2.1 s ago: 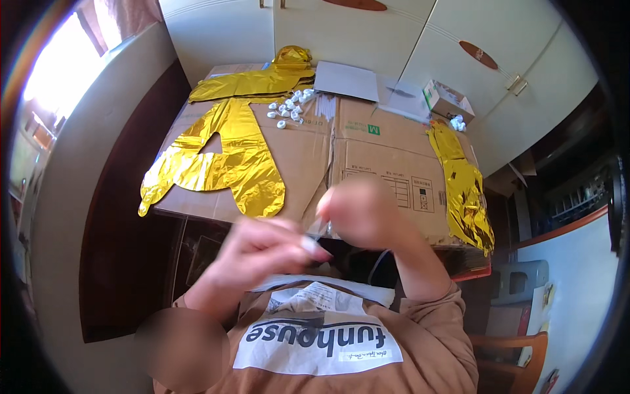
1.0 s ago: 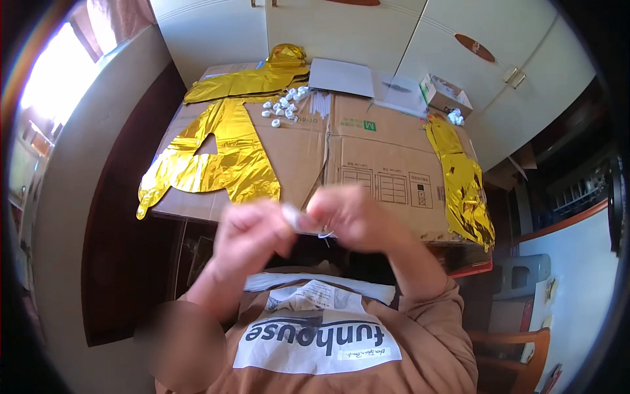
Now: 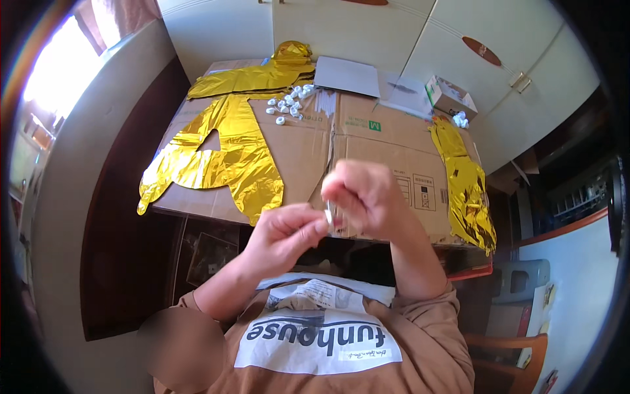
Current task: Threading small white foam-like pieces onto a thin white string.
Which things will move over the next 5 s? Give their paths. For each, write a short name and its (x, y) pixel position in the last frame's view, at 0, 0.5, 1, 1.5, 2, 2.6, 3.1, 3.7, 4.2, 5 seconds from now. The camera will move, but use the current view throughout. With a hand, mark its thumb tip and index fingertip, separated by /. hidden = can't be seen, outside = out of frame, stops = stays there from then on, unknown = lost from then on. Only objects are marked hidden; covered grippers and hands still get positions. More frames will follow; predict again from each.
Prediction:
white ribbon coil: (329, 221) (301, 186) (315, 211) (313, 237) (284, 205) (275, 106) hidden hidden hidden hidden
white ribbon coil: hidden hidden hidden hidden hidden hidden hidden hidden (297, 269) (289, 252)
left hand: (324, 227)/(336, 223) (287, 187)/(310, 184) (308, 209)/(321, 215) (303, 237)/(310, 239) (274, 204)/(286, 204) (241, 205)/(249, 194) (256, 253)/(261, 255) (287, 282)/(287, 277) (289, 277)/(287, 270) (257, 243)/(271, 251)
right hand: (322, 196)/(333, 199) (315, 204)/(323, 202) (335, 202)/(332, 188) (318, 252)/(321, 235) (287, 209)/(289, 205) (274, 115)/(280, 113) (314, 234)/(314, 229) (308, 277)/(311, 274) (305, 267)/(307, 266) (303, 271)/(302, 269)

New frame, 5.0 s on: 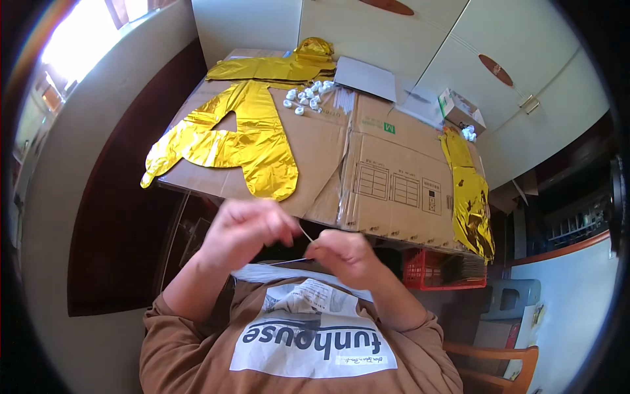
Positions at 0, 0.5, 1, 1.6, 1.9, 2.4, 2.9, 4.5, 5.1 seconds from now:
white ribbon coil: (305, 234) (303, 228) (278, 187) (340, 201) (353, 220) (331, 164) (343, 232) (310, 194) (315, 285)
left hand: (276, 219)/(289, 229) (292, 189)/(298, 178) (300, 204)/(311, 202) (325, 214)/(331, 216) (331, 225)/(338, 226) (313, 173)/(319, 177) (336, 243)/(346, 242) (307, 203)/(322, 207) (303, 289)/(314, 296)
right hand: (314, 257)/(313, 255) (321, 271)/(321, 268) (324, 252)/(325, 250) (357, 224)/(357, 224) (363, 179)/(370, 180) (361, 211)/(364, 211) (354, 189)/(358, 192) (341, 205)/(346, 207) (397, 176)/(393, 180)

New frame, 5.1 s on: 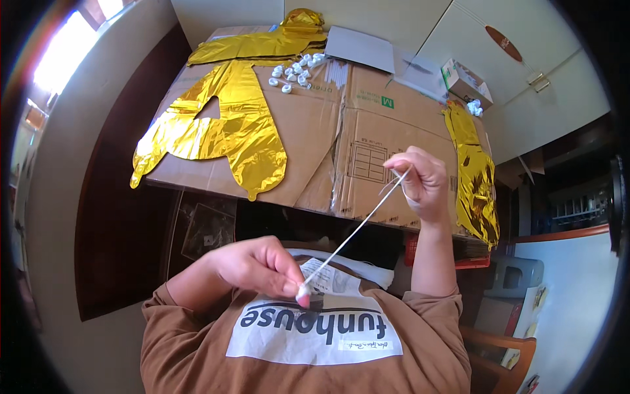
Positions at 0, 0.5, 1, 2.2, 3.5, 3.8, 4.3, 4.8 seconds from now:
white ribbon coil: (303, 290) (280, 190) (328, 242) (299, 198) (325, 222) (319, 225) (314, 225) (313, 225)
left hand: (291, 293)/(303, 299) (273, 197)/(276, 199) (316, 250)/(324, 250) (298, 201)/(315, 197) (319, 221)/(323, 230) (315, 229)/(316, 238) (306, 225)/(309, 232) (308, 222)/(308, 228)
right hand: (394, 165)/(390, 169) (371, 259)/(372, 255) (356, 197)/(356, 199) (323, 215)/(327, 214) (339, 227)/(338, 213) (324, 244)/(328, 220) (310, 243)/(325, 217) (307, 240)/(322, 220)

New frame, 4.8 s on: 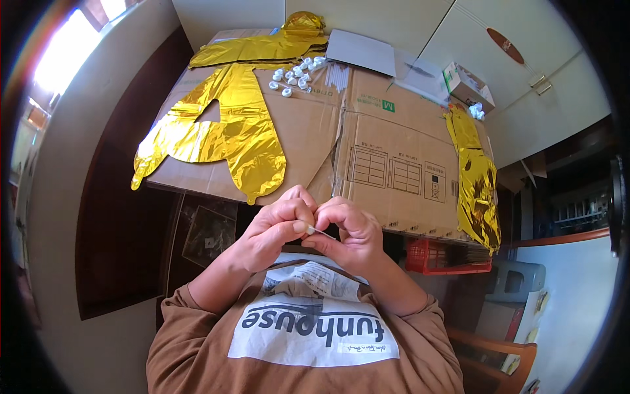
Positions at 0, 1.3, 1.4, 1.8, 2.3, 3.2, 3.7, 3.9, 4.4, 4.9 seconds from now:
white ribbon coil: (310, 230) (318, 226) (319, 226) (317, 222) (312, 221) (291, 111) (294, 84) hidden hidden hidden
left hand: (304, 227)/(305, 233) (310, 232)/(321, 229) (310, 229)/(322, 228) (310, 220)/(313, 224) (308, 216)/(310, 223) (244, 169)/(250, 155) (243, 182)/(248, 167) (237, 189)/(244, 178) (279, 257)/(279, 254) (277, 262)/(276, 258)
right hand: (304, 245)/(319, 225) (326, 232)/(320, 215) (326, 233)/(321, 217) (323, 229)/(333, 205) (311, 230)/(321, 219) (292, 106)/(298, 109) (293, 85)/(299, 88) (312, 97)/(315, 96) (310, 259)/(312, 255) (303, 263)/(304, 261)

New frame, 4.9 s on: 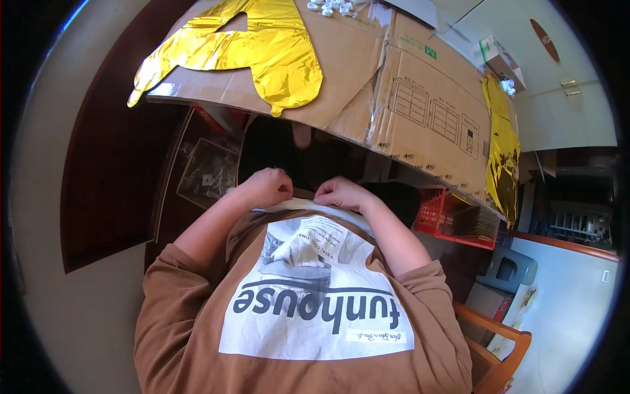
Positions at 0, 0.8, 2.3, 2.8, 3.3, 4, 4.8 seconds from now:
white ribbon coil: hidden (346, 175) (327, 51) (378, 153) (355, 31) (402, 142) (369, 67)
left hand: (288, 198)/(287, 194) (335, 171)/(346, 163) (337, 67)/(346, 55) (379, 163)/(366, 174) (329, 45)/(343, 38) (376, 159)/(390, 156) (363, 77)/(359, 79)
right hand: (315, 203)/(316, 201) (350, 171)/(329, 172) (377, 180)/(377, 175) (409, 117)/(407, 113) (424, 148)/(422, 146) (421, 98)/(425, 102) (381, 146)/(387, 145)

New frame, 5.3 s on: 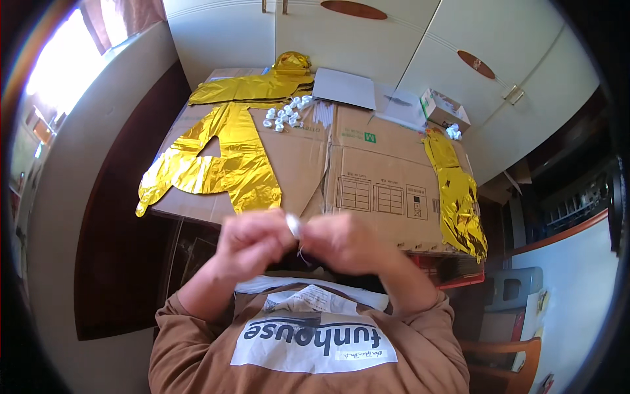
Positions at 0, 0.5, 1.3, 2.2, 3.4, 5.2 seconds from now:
white ribbon coil: (293, 226) (316, 250) (322, 237) (312, 219) (316, 244) (280, 196)
left hand: (290, 241)/(300, 238) (307, 248)/(320, 243) (316, 235)/(330, 229) (305, 226)/(317, 219) (314, 244)/(318, 253) (268, 194)/(281, 194)
right hand: (304, 243)/(311, 242) (314, 218)/(323, 220) (320, 203)/(327, 206) (319, 226)/(326, 221) (318, 250)/(322, 240) (283, 191)/(286, 190)

